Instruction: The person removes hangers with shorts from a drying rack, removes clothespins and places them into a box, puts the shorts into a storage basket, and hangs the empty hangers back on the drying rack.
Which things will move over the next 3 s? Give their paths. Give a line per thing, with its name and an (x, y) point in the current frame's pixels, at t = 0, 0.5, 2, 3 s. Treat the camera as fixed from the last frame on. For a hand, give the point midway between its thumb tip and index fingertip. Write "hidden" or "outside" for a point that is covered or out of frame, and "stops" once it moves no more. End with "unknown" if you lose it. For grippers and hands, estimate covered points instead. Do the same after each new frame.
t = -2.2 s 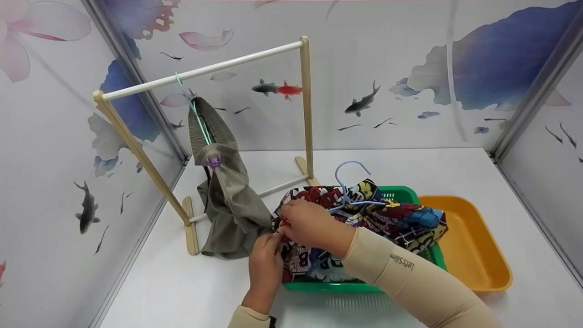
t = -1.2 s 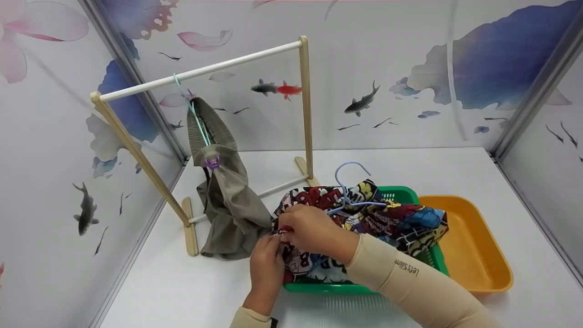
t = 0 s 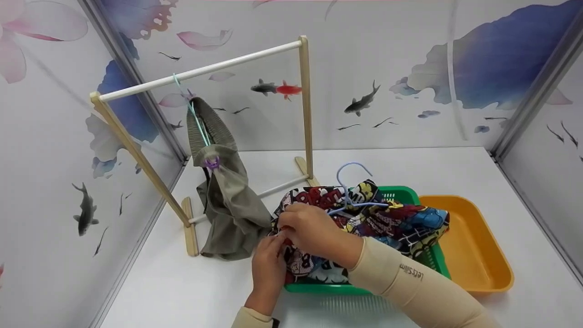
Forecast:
colorful comic-print shorts: (358, 230) (358, 230) (347, 237) (351, 236)
right hand: (288, 229) (292, 229) (353, 239) (431, 204)

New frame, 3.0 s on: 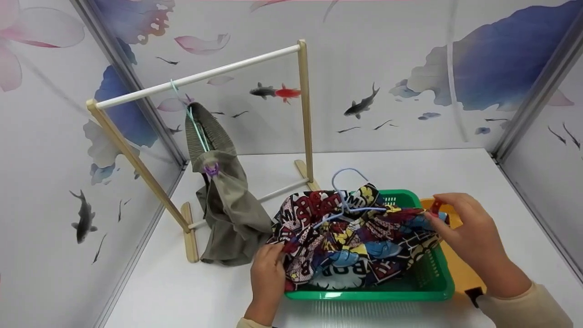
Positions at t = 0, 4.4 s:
red clothespin: (435, 208) (451, 252)

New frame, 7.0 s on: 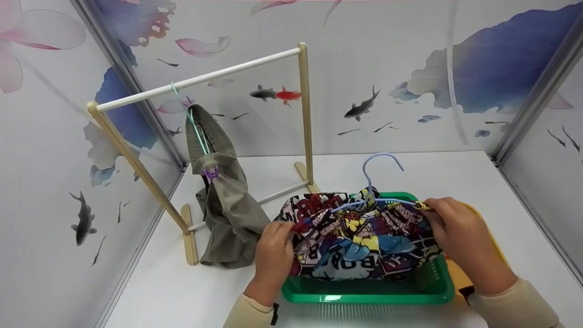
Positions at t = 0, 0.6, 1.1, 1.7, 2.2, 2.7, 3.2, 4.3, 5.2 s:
blue wire hanger: (372, 200) (382, 195) (392, 196) (397, 197) (402, 198) (405, 199) (406, 199) (409, 201) (405, 194)
yellow clothespin: (422, 206) (435, 206) (442, 211) (446, 213) (452, 215) (454, 216) (455, 218) (458, 220) (455, 215)
left hand: (296, 227) (306, 215) (332, 207) (333, 209) (321, 210) (313, 211) (306, 212) (298, 216) (325, 236)
right hand: (426, 210) (438, 211) (445, 212) (449, 218) (456, 219) (456, 220) (457, 221) (461, 224) (458, 218)

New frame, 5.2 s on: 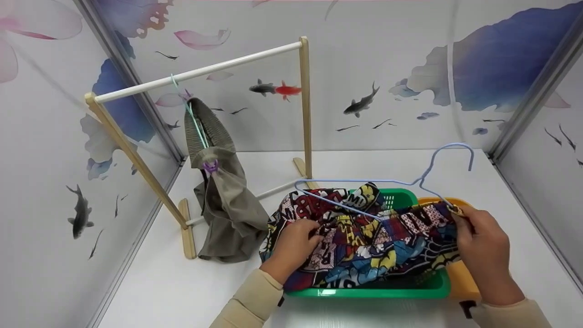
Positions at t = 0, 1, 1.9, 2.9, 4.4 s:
blue wire hanger: (406, 190) (393, 186) (387, 188) (388, 188) (375, 201)
yellow clothespin: (455, 210) (442, 204) (437, 204) (437, 204) (425, 209)
left hand: (326, 231) (337, 225) (340, 229) (336, 223) (321, 206)
right hand: (459, 213) (445, 209) (440, 208) (441, 209) (431, 211)

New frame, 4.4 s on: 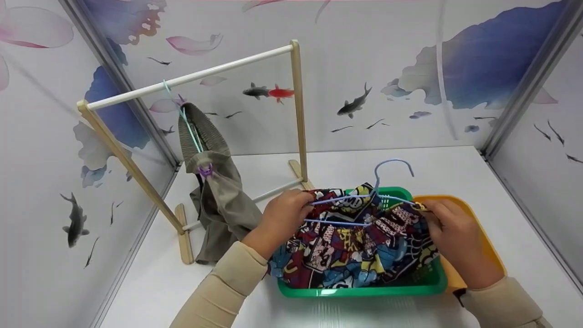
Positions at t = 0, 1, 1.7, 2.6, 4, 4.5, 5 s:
blue wire hanger: (370, 200) (350, 203) (321, 200) (306, 182) (315, 185) (314, 185) (309, 184)
yellow clothespin: (420, 207) (407, 207) (408, 210) hidden hidden hidden hidden
left hand: (317, 207) (299, 210) (269, 214) (256, 210) (272, 218) stops
right hand: (426, 208) (411, 211) (411, 215) (381, 219) (367, 226) (375, 220) (390, 212)

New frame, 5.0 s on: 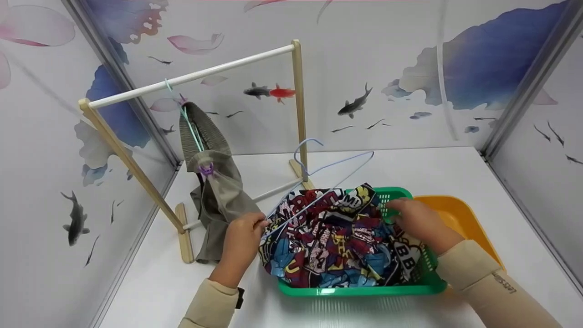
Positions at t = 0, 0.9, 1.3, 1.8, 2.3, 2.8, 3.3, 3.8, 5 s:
blue wire hanger: (310, 184) (299, 176) (287, 173) (275, 173) (269, 169) (270, 164) (276, 150) (274, 141) (272, 118)
left hand: (273, 221) (269, 224) (265, 224) (262, 228) (264, 230) (273, 220) (284, 206) (291, 193) (301, 156)
right hand: (390, 212) (435, 220) (439, 233) (432, 240) (429, 242) stops

